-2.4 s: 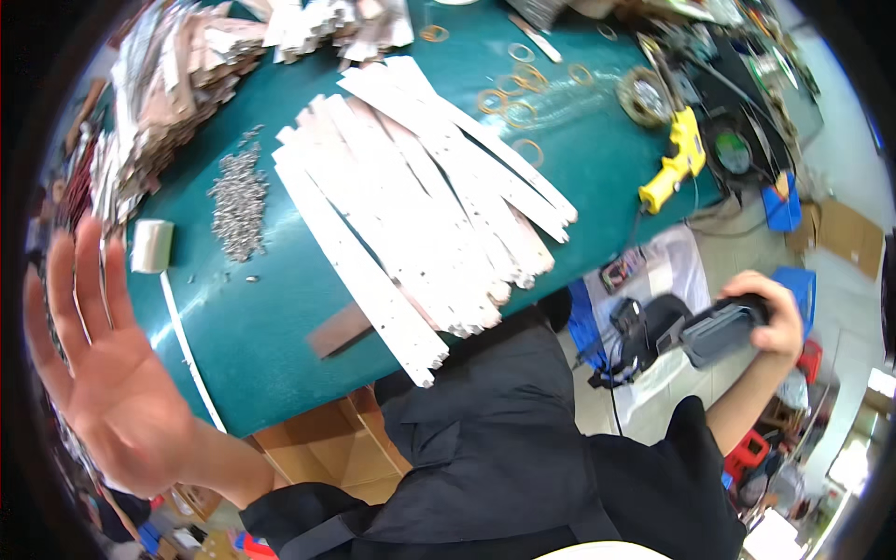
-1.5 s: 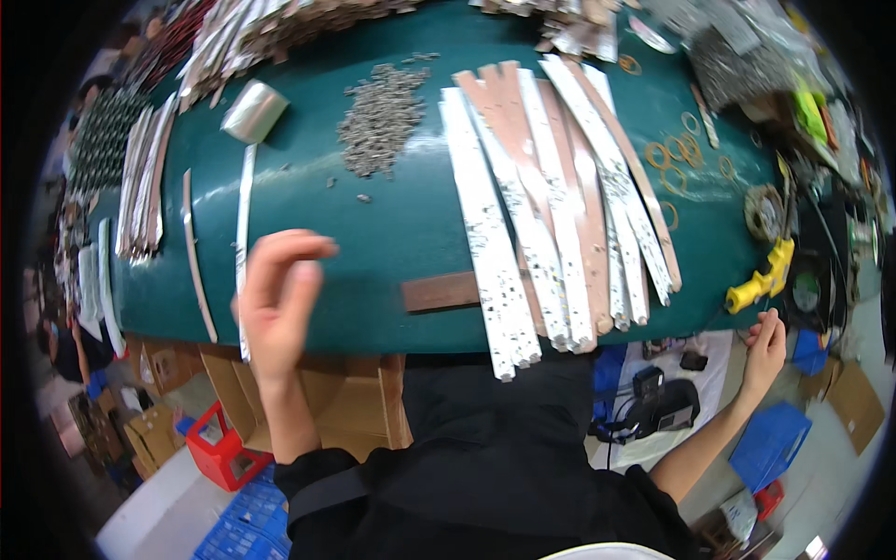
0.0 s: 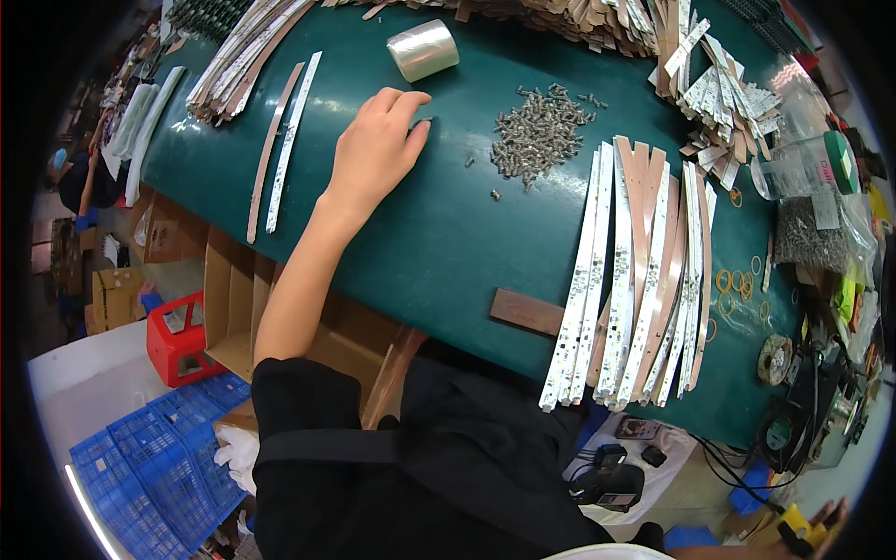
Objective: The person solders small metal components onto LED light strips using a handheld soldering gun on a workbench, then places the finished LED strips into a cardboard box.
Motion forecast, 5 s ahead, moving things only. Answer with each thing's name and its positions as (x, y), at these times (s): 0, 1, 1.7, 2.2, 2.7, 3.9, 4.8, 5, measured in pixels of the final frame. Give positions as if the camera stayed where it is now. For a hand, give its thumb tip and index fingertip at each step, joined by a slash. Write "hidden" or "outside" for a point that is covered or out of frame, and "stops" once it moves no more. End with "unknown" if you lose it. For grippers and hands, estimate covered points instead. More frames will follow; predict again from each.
yellow soldering gun: (798, 526) (725, 410) (710, 410) (686, 397) (660, 406) (668, 385) (665, 394) (655, 393)
white LED strip: (578, 280) (572, 276) (557, 280) (557, 280) (556, 284) (560, 281) stops
left hand: (425, 122)/(426, 109) (556, 320)/(590, 265) (509, 217)/(507, 211) (530, 251)/(531, 241) (537, 272)/(543, 265) (539, 269)/(552, 263) stops

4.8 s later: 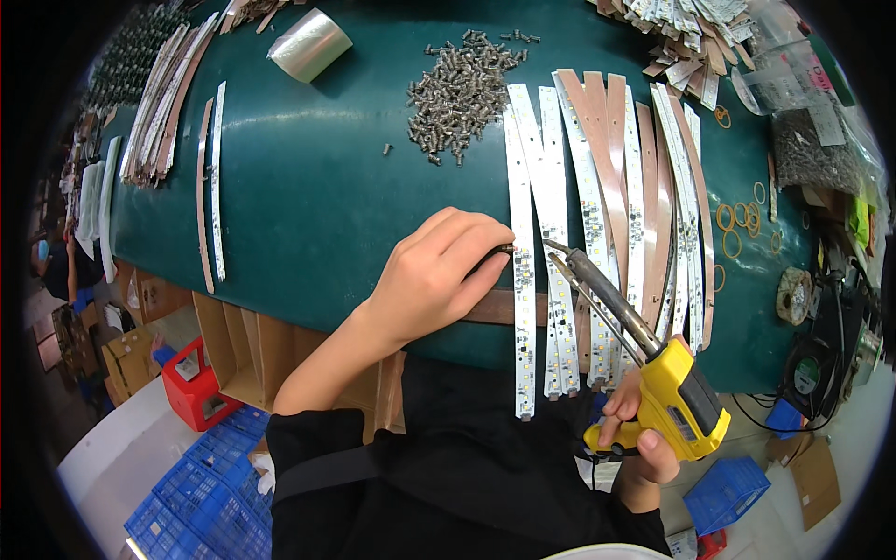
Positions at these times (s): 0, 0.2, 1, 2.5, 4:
yellow soldering gun: (669, 378) (656, 378) (687, 356) (659, 376) (642, 330)
left hand: (496, 252)/(506, 241) (500, 257)/(507, 245) (518, 250)/(513, 230) (503, 260)/(504, 247) (514, 245)/(511, 228)
right hand: (650, 432)/(646, 349) (637, 433)/(661, 334) (661, 425)/(647, 346) (634, 434)/(650, 333) (602, 396)/(586, 337)

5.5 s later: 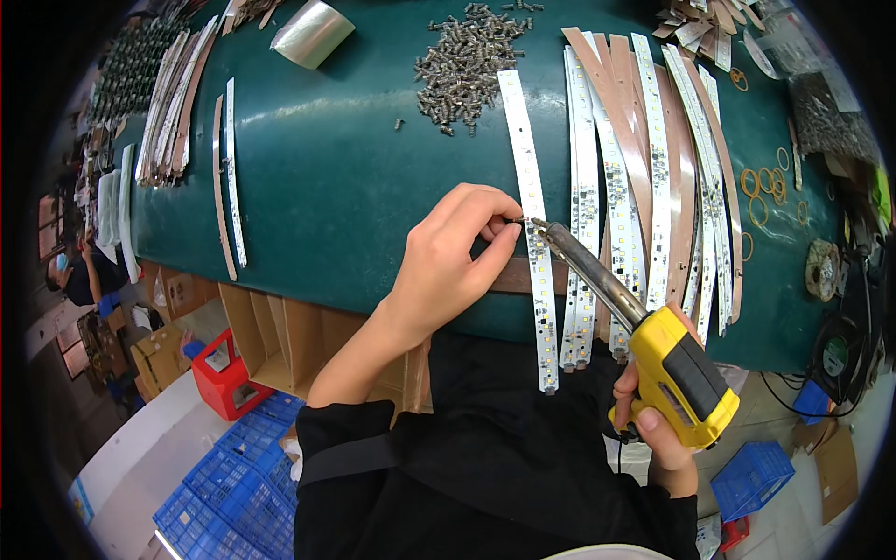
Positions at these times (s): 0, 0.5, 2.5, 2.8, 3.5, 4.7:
yellow soldering gun: (668, 353) (659, 345) (664, 346) (669, 347) (725, 355) (768, 357)
white LED strip: (536, 230) (536, 230) (538, 235) (539, 235) (541, 235) (217, 185)
right hand: (639, 412)/(659, 306) (631, 400)/(651, 303) (633, 401)/(658, 302) (637, 403)/(667, 301) (692, 408)/(682, 341) (734, 413)/(737, 329)

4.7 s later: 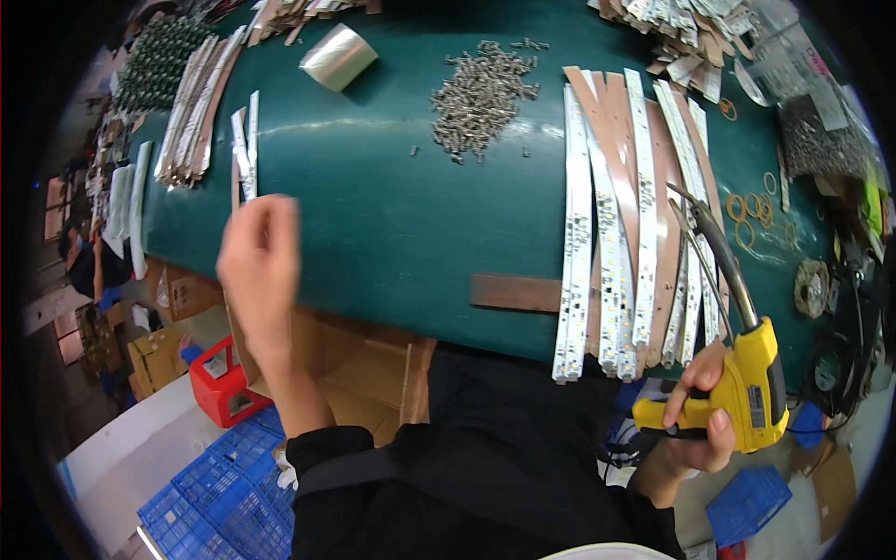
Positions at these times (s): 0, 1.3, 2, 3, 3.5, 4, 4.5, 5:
yellow soldering gun: (753, 364) (759, 359) (745, 364) (728, 357) (731, 357) (731, 360) (717, 358) (708, 350)
white LED strip: (571, 234) (556, 236) (555, 238) (557, 238) (558, 239) (556, 242) (531, 246) (531, 248)
left hand: (294, 210)/(288, 215) (549, 228)/(544, 202) (487, 180)/(505, 169) (540, 223)/(544, 212) (543, 224)/(546, 217) (530, 233)/(544, 226) (510, 237)/(514, 227) (504, 238)/(513, 232)
right hand: (722, 417)/(724, 341) (728, 408)/(730, 337) (717, 413)/(717, 341) (702, 411)/(694, 344) (701, 410)/(689, 347) (701, 414)/(694, 343) (690, 416)/(678, 350) (677, 411)/(664, 332)

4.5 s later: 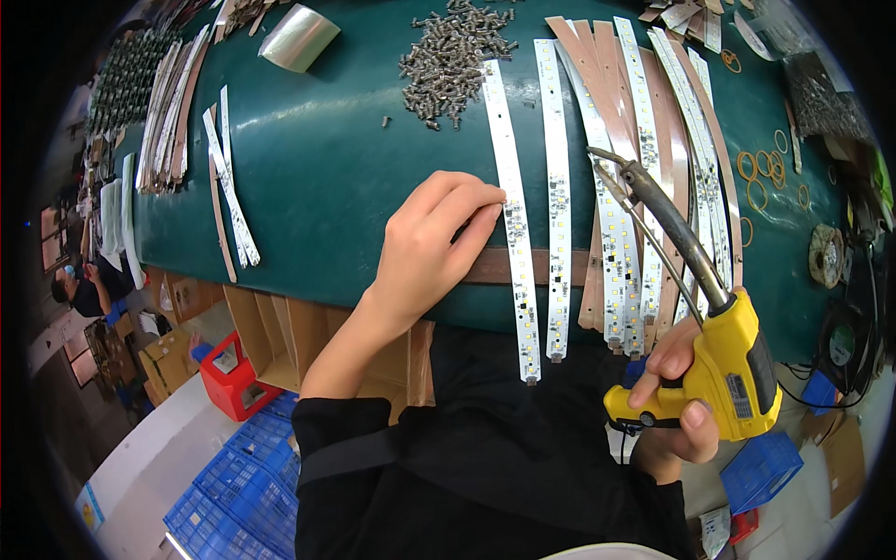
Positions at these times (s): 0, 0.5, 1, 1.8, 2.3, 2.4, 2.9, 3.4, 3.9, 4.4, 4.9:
yellow soldering gun: (731, 342) (720, 331) (721, 329) (727, 333) (716, 333) stops
white LED strip: (515, 217) (515, 220) (532, 223) stops
left hand: (491, 210)/(494, 198) (485, 210)/(494, 204) (493, 225)/(517, 214) (498, 210)/(503, 193) (501, 205)/(502, 193) (504, 207)/(506, 194) (506, 206)/(511, 194) (503, 209)/(513, 196) stops
right hand: (699, 410)/(687, 329) (685, 402)/(671, 308) (689, 395)/(671, 308) (696, 395)/(680, 314) (688, 397)/(676, 313) (686, 397)/(675, 311) (684, 393)/(671, 306) (684, 391)/(672, 305) (685, 394)/(672, 306) (685, 394)/(672, 306) (689, 396)/(680, 302)

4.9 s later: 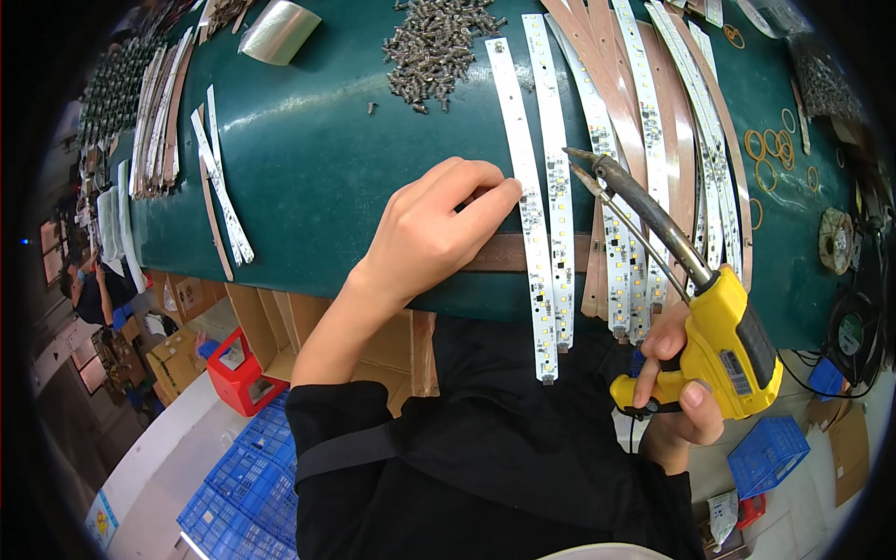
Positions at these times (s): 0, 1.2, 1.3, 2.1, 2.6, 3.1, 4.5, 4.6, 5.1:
yellow soldering gun: (725, 321) (703, 321) (716, 318) (679, 324) (696, 318) (704, 318) (786, 328) (783, 327) (779, 341)
white LED strip: (532, 207) (528, 206) (529, 205) (530, 207) (528, 208) (528, 208) (237, 190) stops
left hand: (494, 197)/(509, 187) (497, 196)/(504, 179) (500, 196)/(507, 181) (499, 194)/(504, 183) (498, 194)/(503, 183) (495, 193)/(503, 183) (247, 229)/(246, 243) (293, 183)/(290, 178) (520, 93)/(516, 85)
right hand: (698, 393)/(687, 290) (663, 387)/(651, 314) (675, 383)/(660, 315) (644, 387)/(667, 276) (656, 389)/(682, 269) (656, 392)/(691, 265) (753, 389)/(751, 300) (749, 386)/(747, 298) (748, 403)/(735, 333)

